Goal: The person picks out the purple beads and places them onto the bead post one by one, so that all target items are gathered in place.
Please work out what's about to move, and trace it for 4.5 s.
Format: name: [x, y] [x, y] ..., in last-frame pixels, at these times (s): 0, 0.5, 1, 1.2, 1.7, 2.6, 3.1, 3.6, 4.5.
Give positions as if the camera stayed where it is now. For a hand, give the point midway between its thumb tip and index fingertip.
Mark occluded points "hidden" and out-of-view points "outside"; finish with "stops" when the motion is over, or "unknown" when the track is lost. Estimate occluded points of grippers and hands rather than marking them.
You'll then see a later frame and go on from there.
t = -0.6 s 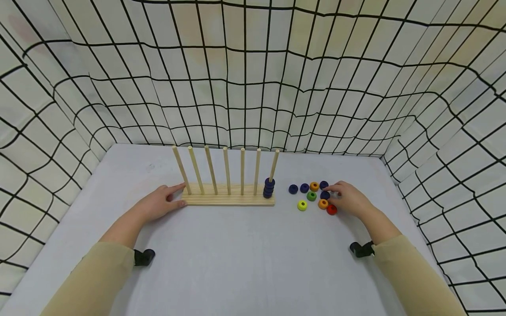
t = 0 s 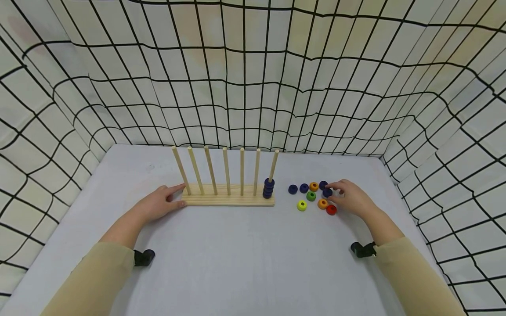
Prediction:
dark purple bead: [327, 192] [326, 191] [322, 189] [320, 187] [313, 183] [304, 175] [300, 172] [296, 169] [293, 156]
right hand: [316, 193] [315, 191] [311, 190] [309, 188] [303, 184] [294, 176] [290, 173] [286, 169] [283, 157]

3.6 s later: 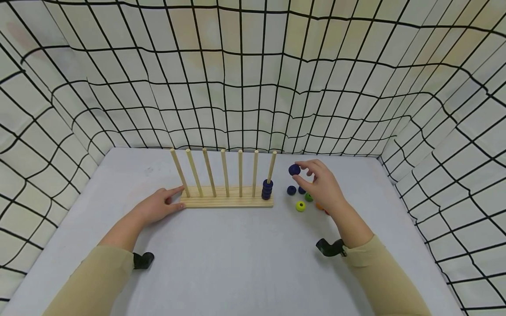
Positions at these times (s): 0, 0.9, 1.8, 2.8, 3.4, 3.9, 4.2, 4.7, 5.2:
dark purple bead: [294, 169] [290, 157] [283, 151] [275, 151] [274, 153] [274, 154] [274, 154] [274, 156] [268, 179]
right hand: [284, 170] [281, 158] [273, 152] [266, 152] [264, 154] [265, 155] stops

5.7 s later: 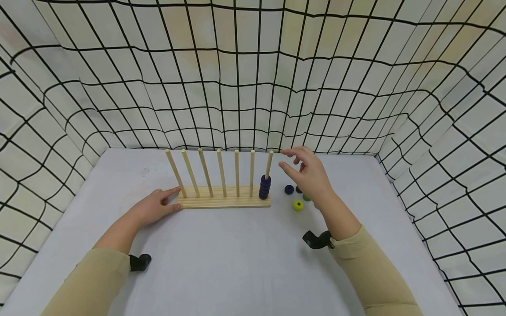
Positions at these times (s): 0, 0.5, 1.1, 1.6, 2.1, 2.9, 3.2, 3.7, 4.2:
right hand: [270, 159] [281, 162] [294, 169] [307, 175] [315, 180] [313, 183] stops

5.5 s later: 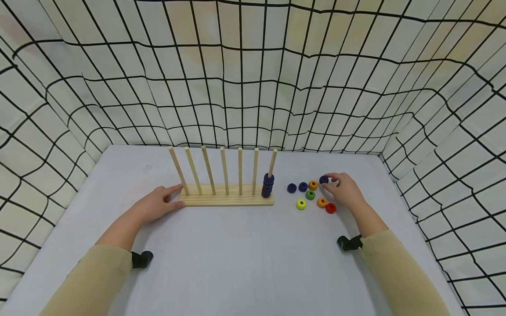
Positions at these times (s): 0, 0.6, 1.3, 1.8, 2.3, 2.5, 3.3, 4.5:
dark purple bead: [323, 180] [321, 178] [315, 175] [311, 173] [306, 173] [303, 172] [296, 168] [287, 157]
right hand: [313, 181] [310, 179] [305, 177] [300, 174] [295, 173] [292, 173] [284, 168] [277, 158]

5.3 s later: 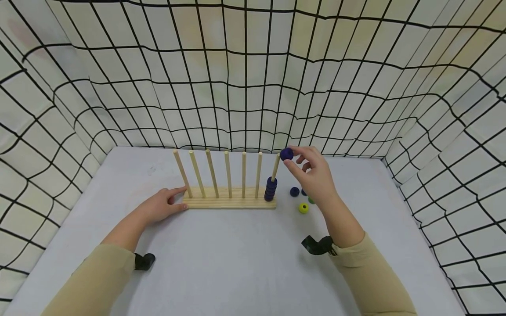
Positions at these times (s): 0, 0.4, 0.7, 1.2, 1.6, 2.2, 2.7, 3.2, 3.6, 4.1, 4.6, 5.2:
dark purple bead: [286, 154] [283, 153] [283, 153] [280, 154] [280, 154] [279, 156] [279, 158] [273, 177] stops
right hand: [276, 155] [273, 154] [273, 154] [270, 154] [269, 154] [268, 156] [268, 157] [271, 158] [275, 159] [281, 161] [289, 166] [299, 173]

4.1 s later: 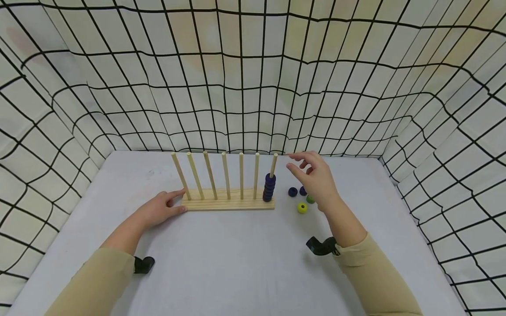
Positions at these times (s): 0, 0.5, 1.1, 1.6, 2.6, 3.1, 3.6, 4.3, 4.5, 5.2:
dark purple bead: [303, 191] [303, 191] [303, 191] [303, 191] [303, 191] [303, 191] [302, 189] [303, 185] [303, 184] [301, 180]
right hand: [278, 161] [287, 166] [296, 173] [296, 180] [292, 189] [293, 189] [293, 190] [295, 185] [295, 184] [291, 181]

